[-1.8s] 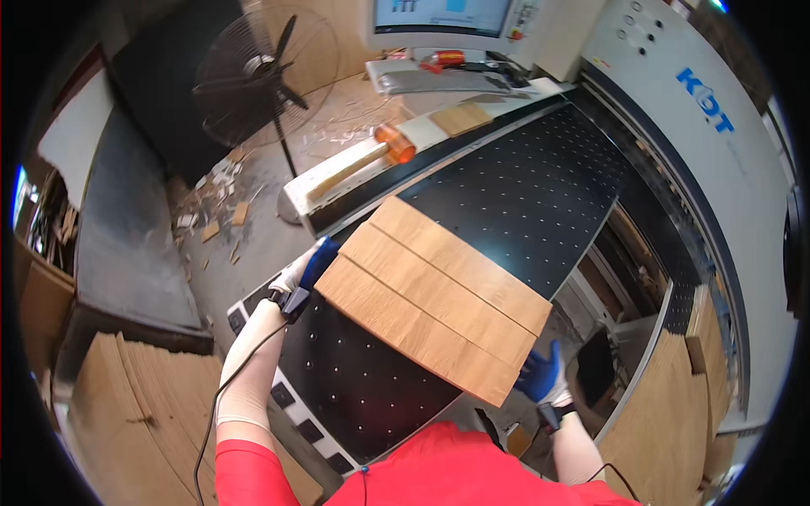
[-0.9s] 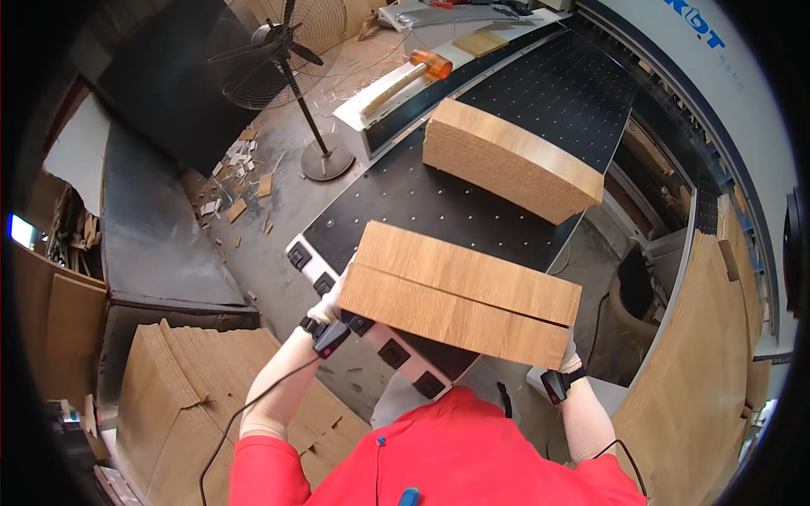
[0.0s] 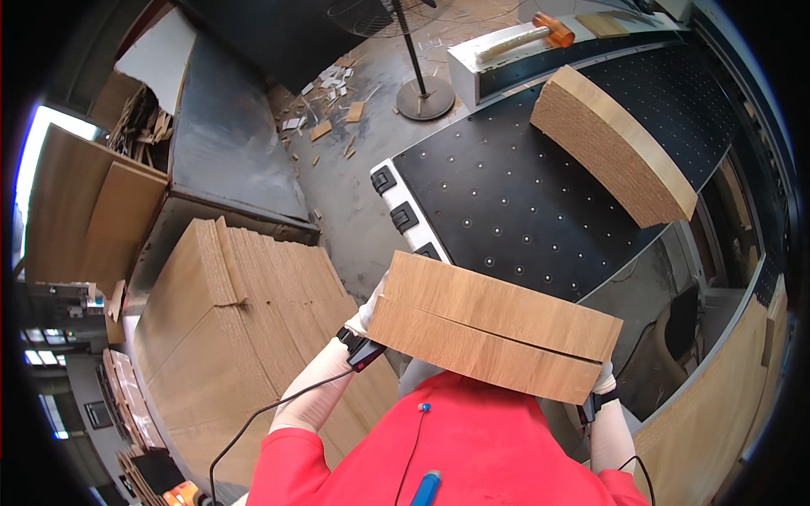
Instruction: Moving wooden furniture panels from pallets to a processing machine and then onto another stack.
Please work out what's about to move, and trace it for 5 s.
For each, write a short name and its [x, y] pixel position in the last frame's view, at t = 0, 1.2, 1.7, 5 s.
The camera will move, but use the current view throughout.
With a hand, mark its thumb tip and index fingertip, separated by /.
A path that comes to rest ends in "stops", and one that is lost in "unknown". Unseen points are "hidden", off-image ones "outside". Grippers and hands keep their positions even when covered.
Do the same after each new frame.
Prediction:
pair of narrow wooden panel stacks: [494, 326] [398, 417] [385, 479] outside
left hand: [391, 271]/[416, 268] [332, 444]/[342, 427] outside outside
right hand: [606, 340]/[580, 335] [445, 300]/[449, 309] [334, 396]/[351, 395] outside

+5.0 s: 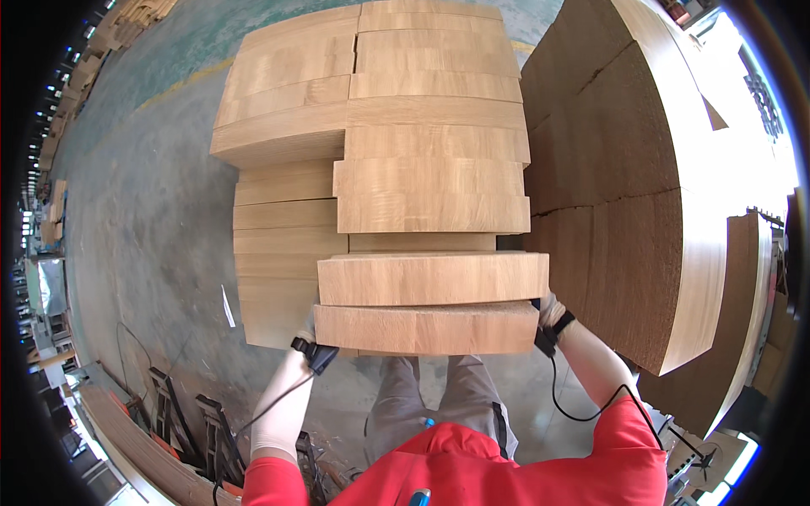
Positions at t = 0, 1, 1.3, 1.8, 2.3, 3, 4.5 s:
pair of narrow wooden panel stacks: [430, 304] [426, 266] [430, 261] [392, 209] stops
left hand: [330, 295]/[340, 288] [324, 284]/[343, 260] [327, 273]/[344, 252] [301, 348]/[318, 361] [498, 332]/[488, 331] [619, 404]/[617, 404] [679, 486]/[678, 484]
right hand: [521, 272]/[507, 271] [543, 280]/[509, 256] [538, 279]/[503, 259] [538, 404]/[528, 407] [521, 461]/[509, 460] [520, 489]/[517, 484] outside

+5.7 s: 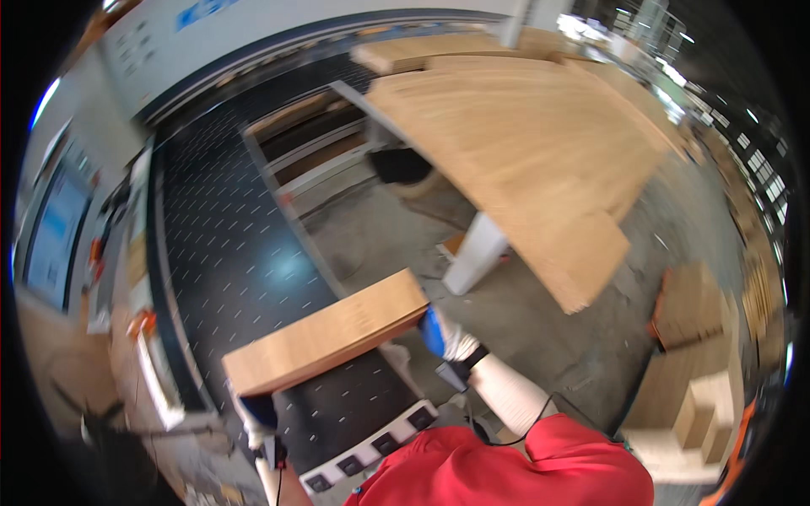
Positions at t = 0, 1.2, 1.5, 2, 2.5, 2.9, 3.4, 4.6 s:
single narrow wooden panel stack: [330, 335] [681, 299] [693, 304] [699, 287] [703, 273] [702, 290] [697, 306] [702, 326]
left hand: [231, 384]/[241, 366] [667, 253]/[667, 250] [679, 249]/[681, 257] [684, 244]/[684, 250] [697, 235]/[696, 242] [701, 257]/[699, 265] [703, 277]/[699, 284] [675, 256]/[673, 259]
right hand: [423, 298]/[403, 291] [699, 353]/[697, 343] [709, 353]/[708, 347] [718, 323]/[715, 316] [714, 303]/[714, 303] [708, 309]/[709, 313] [700, 329]/[698, 328] [681, 313]/[680, 316]

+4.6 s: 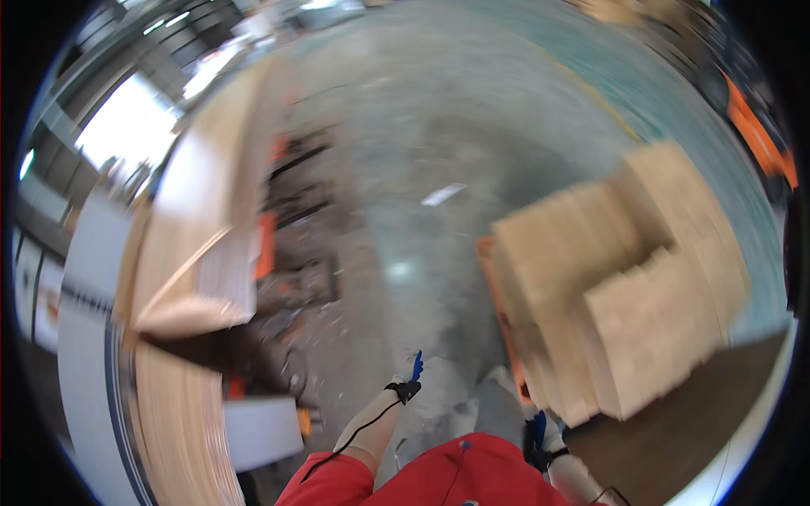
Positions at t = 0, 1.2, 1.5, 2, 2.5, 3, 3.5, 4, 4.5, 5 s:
stack of wide wooden panels: hidden [141, 483] [141, 483] [141, 483] [141, 483] [141, 483] [141, 483] [155, 494] [153, 495] outside
left hand: [422, 357]/[425, 368] outside outside unknown
right hand: [528, 426]/[532, 426] outside unknown

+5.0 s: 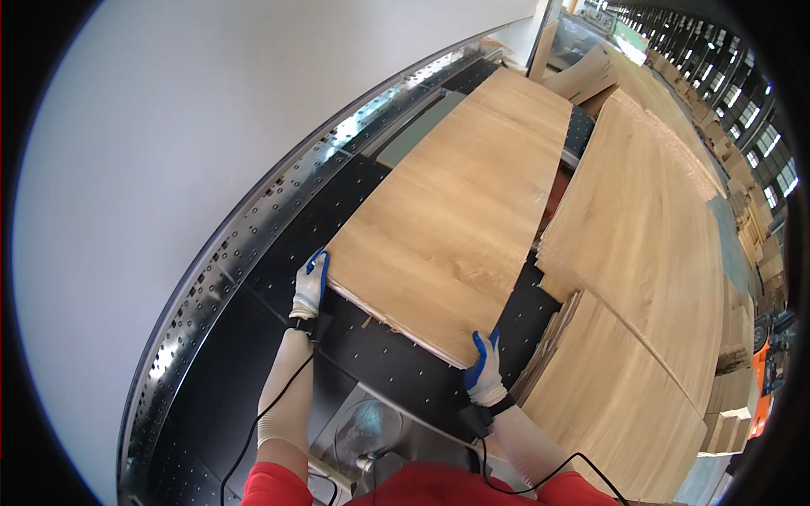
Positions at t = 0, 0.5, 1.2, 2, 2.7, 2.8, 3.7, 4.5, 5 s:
stack of wide wooden panels: [458, 213] [430, 257] [381, 327] [401, 284] [380, 373] [376, 397] [347, 505] [306, 486] outside
left hand: [323, 254]/[325, 254] [286, 311]/[294, 303] [233, 376]/[235, 362] [366, 451]/[359, 438] outside outside outside outside outside
right hand: [475, 343]/[479, 324] [442, 402]/[454, 375] [414, 448]/[410, 434] [508, 228]/[495, 236] [503, 259]/[487, 267] [485, 279]/[472, 287] [315, 378]/[336, 365] [280, 343]/[270, 323] [198, 398]/[194, 376]

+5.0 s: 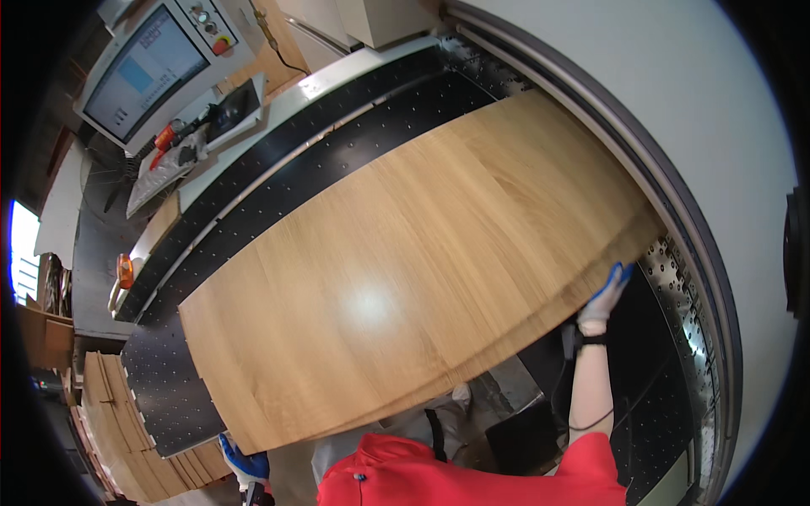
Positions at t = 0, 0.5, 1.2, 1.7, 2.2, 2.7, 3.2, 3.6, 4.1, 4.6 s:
stack of wide wooden panels: [424, 272] [352, 206] [290, 226] [309, 209] [322, 205] [332, 187] [339, 182] [339, 182] hidden hidden
left hand: [220, 435]/[235, 420] [202, 427]/[203, 413] [182, 337]/[190, 313] [215, 299]/[213, 279] [220, 294]/[228, 273] [217, 279]/[234, 261] [170, 292]/[170, 258] [353, 453]/[381, 443] outside outside
right hand: [619, 266]/[626, 257] [504, 187]/[525, 189] [488, 178]/[486, 168] [478, 186]/[488, 173] [471, 191]/[486, 174] [469, 186]/[495, 179] [522, 296]/[538, 268] outside outside outside

